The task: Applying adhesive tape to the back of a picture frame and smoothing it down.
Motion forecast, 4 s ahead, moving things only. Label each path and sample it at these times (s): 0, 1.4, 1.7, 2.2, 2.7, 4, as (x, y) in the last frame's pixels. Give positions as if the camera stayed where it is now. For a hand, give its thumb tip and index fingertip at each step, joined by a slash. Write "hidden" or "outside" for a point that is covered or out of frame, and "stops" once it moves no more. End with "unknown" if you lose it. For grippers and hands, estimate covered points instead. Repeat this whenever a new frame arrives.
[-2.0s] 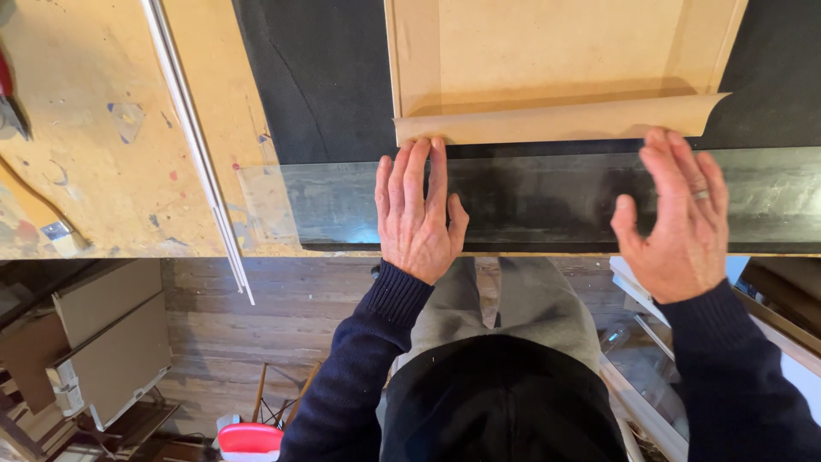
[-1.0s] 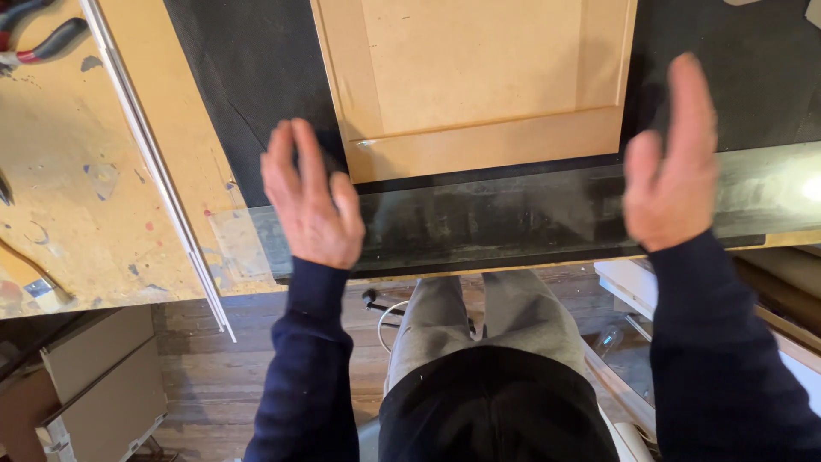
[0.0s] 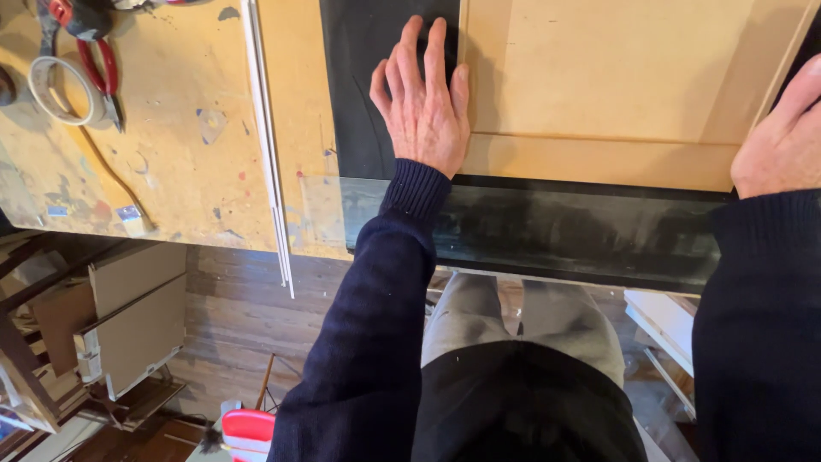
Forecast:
left hand: (460, 71)/(436, 27) (438, 92)/(417, 52) (444, 202)/(437, 156) (460, 210)/(448, 165) (451, 220)/(451, 164) outside

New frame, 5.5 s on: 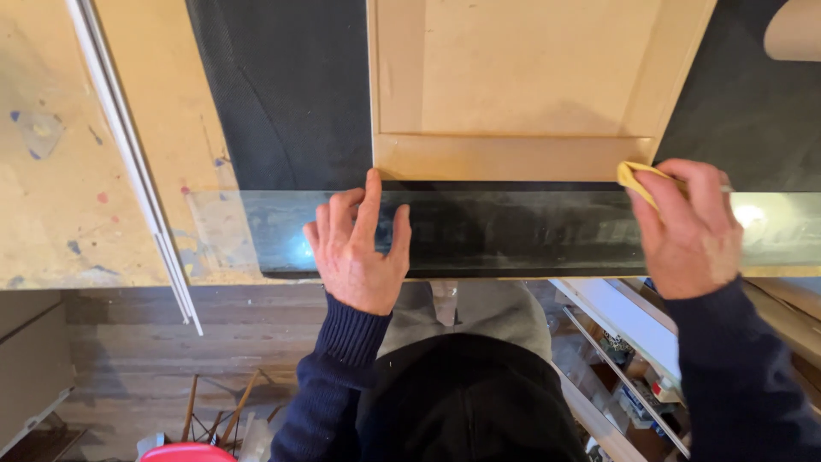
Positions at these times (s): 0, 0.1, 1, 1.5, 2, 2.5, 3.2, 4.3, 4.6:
yellow cloth: (640, 180) (593, 178) (505, 172) (423, 174) (376, 171) (405, 166) (365, 122) (351, 60) (335, 98)
left hand: (401, 211)/(372, 174) (402, 213)/(370, 172) (391, 221)/(355, 171) (380, 223)/(348, 173) (380, 221)/(351, 179) (373, 216)/(339, 178) (362, 211)/(322, 179) (366, 216)/(320, 187) (365, 217)/(317, 188)
right hand: (628, 195)/(635, 180) (595, 193)/(604, 176) (499, 182)/(505, 164) (416, 184)/(417, 167) (384, 186)/(378, 166) (407, 169)/(387, 150) (380, 157)/(361, 153) (382, 78)/(352, 83) (365, 157)/(344, 158)

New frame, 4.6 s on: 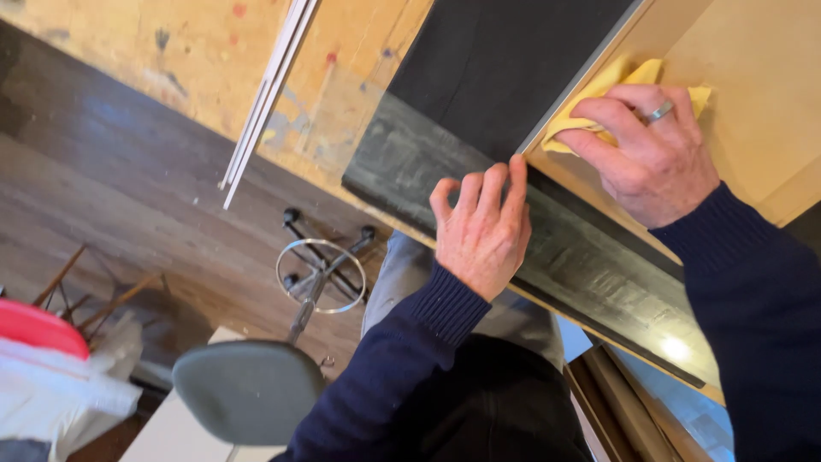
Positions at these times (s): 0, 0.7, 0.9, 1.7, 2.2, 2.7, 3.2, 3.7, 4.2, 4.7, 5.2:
yellow cloth: (611, 95) (604, 139) (604, 137) (635, 127) (657, 153) (749, 231) (809, 296) (816, 277) (785, 289) outside (814, 285)
left hand: (521, 209)/(517, 155) (517, 209)/(514, 158) (520, 212)/(517, 159) (524, 213)/(517, 164) (529, 212)/(530, 163) (549, 218)/(554, 168) (568, 228)/(585, 174) (647, 319)/(685, 279) (644, 316)/(680, 278) stops
right hand: (578, 163)/(560, 148) (577, 197)/(552, 174) (575, 195)/(550, 171) (624, 165)/(600, 142) (627, 216)/(589, 187) (717, 278)/(680, 248) (775, 339)/(741, 301) (776, 326)/(752, 295) (750, 336)/(726, 309) outside (769, 320)/(753, 297)

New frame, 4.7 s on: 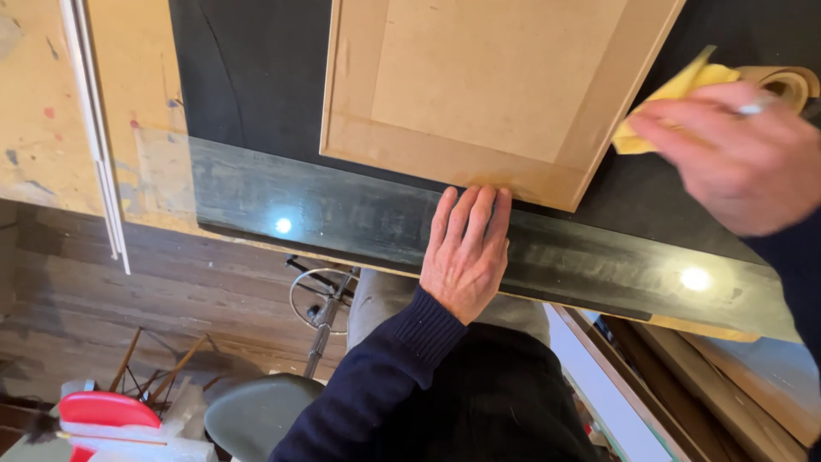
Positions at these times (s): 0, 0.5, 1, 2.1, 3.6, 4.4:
yellow cloth: (670, 98) (635, 135) (618, 157) (576, 205) (548, 193) (595, 180)
left hand: (499, 239)/(499, 187) (497, 236)/(499, 185) (497, 236)/(495, 182) (341, 143)/(321, 111) (345, 142)/(327, 120) (344, 148)/(330, 125)
right hand: (659, 149)/(630, 123) (616, 188)/(586, 174) (608, 196)/(576, 181) (590, 235)/(578, 195) (567, 208)/(560, 193) (609, 205)/(592, 182)

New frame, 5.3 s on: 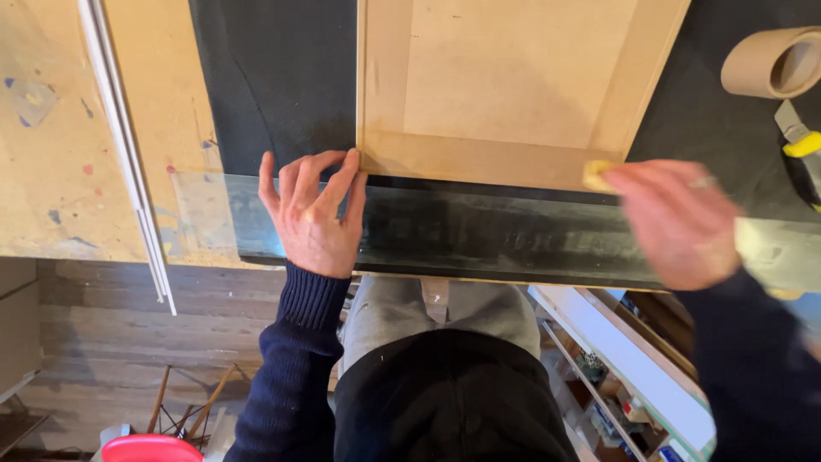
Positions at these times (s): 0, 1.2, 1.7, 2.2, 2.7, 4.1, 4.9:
yellow cloth: (599, 175) (353, 170) (345, 139) (341, 128) (325, 91) (338, 109) (338, 150)
left hand: (363, 177)/(354, 157) (328, 249)/(315, 227) (338, 269)/(320, 250) (346, 274)/(327, 255) (354, 275)/(336, 257) (358, 241)/(327, 213) (334, 216)/(304, 194)
right hand: (631, 192)/(612, 172) (380, 191)/(344, 174) (366, 168)/(335, 163) (361, 163)/(328, 159) (354, 153)/(327, 155) (352, 156)/(320, 152) (325, 136)/(311, 119)

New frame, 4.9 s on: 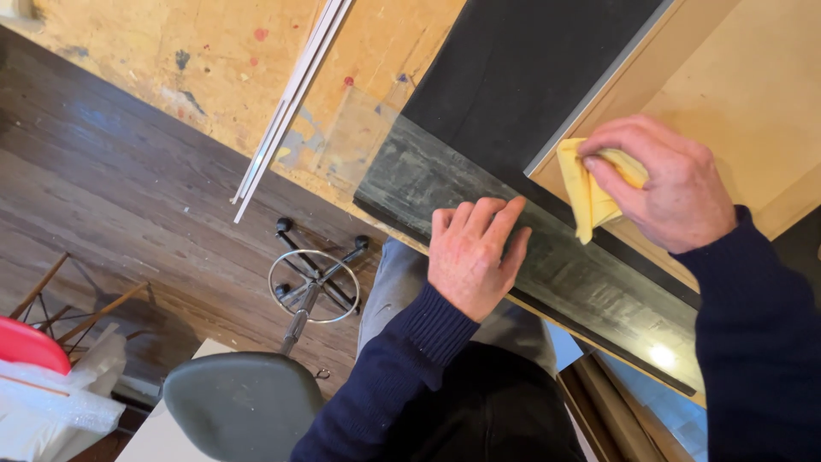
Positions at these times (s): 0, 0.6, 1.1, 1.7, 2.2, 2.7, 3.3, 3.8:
yellow cloth: (595, 184) (596, 164) (594, 164) (564, 184) (604, 215) (712, 295) (767, 346) (780, 335)
left hand: (526, 229)/(523, 194) (540, 186)/(534, 175) (539, 187)/(535, 181) (533, 190)/(530, 187) (534, 191)/(533, 191) (572, 201)/(566, 202) (656, 312)/(689, 290) (694, 375)/(723, 324)
right hand: (593, 164)/(595, 141) (590, 176)/(576, 155) (585, 176)/(571, 158) (573, 203)/(554, 177) (619, 240)/(593, 209) (724, 317)/(702, 285) (774, 367)/(760, 336) (786, 350)/(771, 322)

